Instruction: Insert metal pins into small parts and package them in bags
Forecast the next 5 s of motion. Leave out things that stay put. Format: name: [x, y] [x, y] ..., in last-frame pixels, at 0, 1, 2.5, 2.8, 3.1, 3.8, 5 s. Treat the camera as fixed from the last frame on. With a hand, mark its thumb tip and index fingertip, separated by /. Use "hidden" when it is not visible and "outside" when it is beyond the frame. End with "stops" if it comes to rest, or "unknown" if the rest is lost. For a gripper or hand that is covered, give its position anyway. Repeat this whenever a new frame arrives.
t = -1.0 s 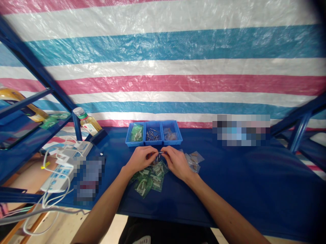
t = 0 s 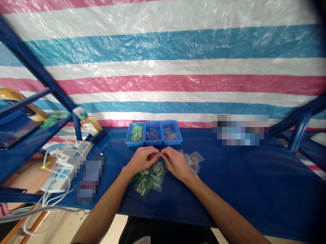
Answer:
small metal pin: [160, 155] [161, 152] [151, 141] hidden hidden hidden hidden
left hand: [159, 156]/[160, 156] [158, 154]/[158, 155] [149, 144]/[150, 142] [155, 151]/[158, 149] [156, 151]/[158, 150] [158, 155]/[159, 155] [157, 155]/[158, 156]

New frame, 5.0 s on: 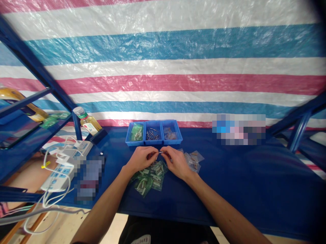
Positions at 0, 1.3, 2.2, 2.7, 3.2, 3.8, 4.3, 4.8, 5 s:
left hand: [157, 154]/[158, 156] [157, 154]/[158, 155] [156, 153]/[157, 154] [158, 155]/[159, 156] [157, 153]/[157, 154] [153, 140]/[151, 134] [152, 147]/[153, 145] [154, 149]/[156, 148] [153, 150]/[156, 148]
right hand: [163, 154]/[160, 152] [164, 153]/[162, 154] [166, 150]/[164, 154] [163, 154]/[160, 153] [165, 152]/[162, 154] [169, 149]/[165, 147] [159, 158]/[156, 158] stops

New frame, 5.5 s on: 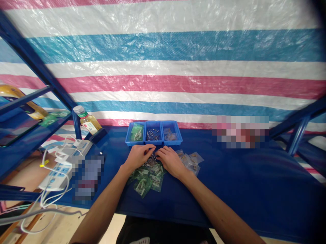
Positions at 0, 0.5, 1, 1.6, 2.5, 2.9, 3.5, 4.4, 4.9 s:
left hand: [153, 150]/[155, 149] [154, 150]/[156, 149] [158, 155]/[161, 152] [158, 155]/[159, 155] [158, 156]/[159, 157] [159, 155]/[159, 157] [158, 155]/[158, 157] stops
right hand: [157, 158]/[155, 157] [162, 158]/[156, 159] [165, 151]/[161, 149] [161, 154]/[162, 158] [162, 155]/[159, 154] [162, 155]/[160, 154] [162, 155]/[161, 154] [164, 153]/[161, 154] [164, 153]/[161, 151]

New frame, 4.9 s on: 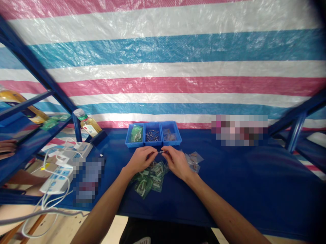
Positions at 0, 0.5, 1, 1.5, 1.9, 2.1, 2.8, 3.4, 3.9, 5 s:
left hand: [157, 154]/[157, 156] [157, 153]/[157, 155] [156, 154]/[157, 155] [156, 153]/[156, 155] [156, 153]/[157, 155] [156, 153]/[157, 156] [160, 158]/[160, 160] [158, 155]/[159, 157] [159, 155]/[160, 157] [150, 141]/[149, 135]
right hand: [164, 154]/[161, 152] [166, 151]/[164, 154] [166, 151]/[164, 154] [166, 152]/[163, 153] [166, 151]/[164, 154] [166, 152]/[164, 156] [164, 153]/[164, 159] [162, 155]/[159, 156] [162, 154]/[161, 156] [166, 151]/[163, 152]

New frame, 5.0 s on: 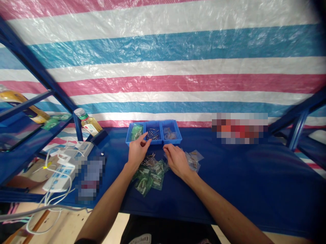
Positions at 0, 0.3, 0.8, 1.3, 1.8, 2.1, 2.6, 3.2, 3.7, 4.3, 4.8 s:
left hand: [151, 140]/[149, 134] [151, 145]/[152, 144] [154, 150]/[157, 147] [156, 151]/[159, 149] [160, 154]/[161, 153] stops
right hand: [166, 150]/[163, 150] [163, 153]/[160, 154] [158, 157]/[156, 157] [163, 150]/[160, 152] [163, 149]/[162, 149] [162, 151]/[162, 150] [163, 150]/[162, 154] stops

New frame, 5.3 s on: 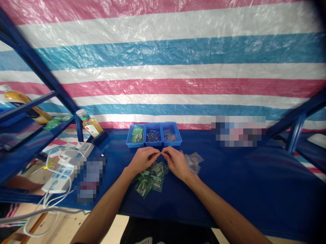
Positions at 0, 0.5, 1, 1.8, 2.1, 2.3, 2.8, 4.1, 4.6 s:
small metal pin: [161, 153] [161, 153] [161, 153] [161, 153] [161, 153] [162, 153] [161, 153] [161, 152] [153, 143]
left hand: [159, 155]/[160, 155] [159, 155]/[160, 155] [159, 155]/[160, 155] [159, 155]/[160, 155] [159, 155]/[160, 155] [159, 155]/[160, 155] [159, 154]/[160, 155] [158, 153]/[159, 153] [152, 145]/[152, 146]

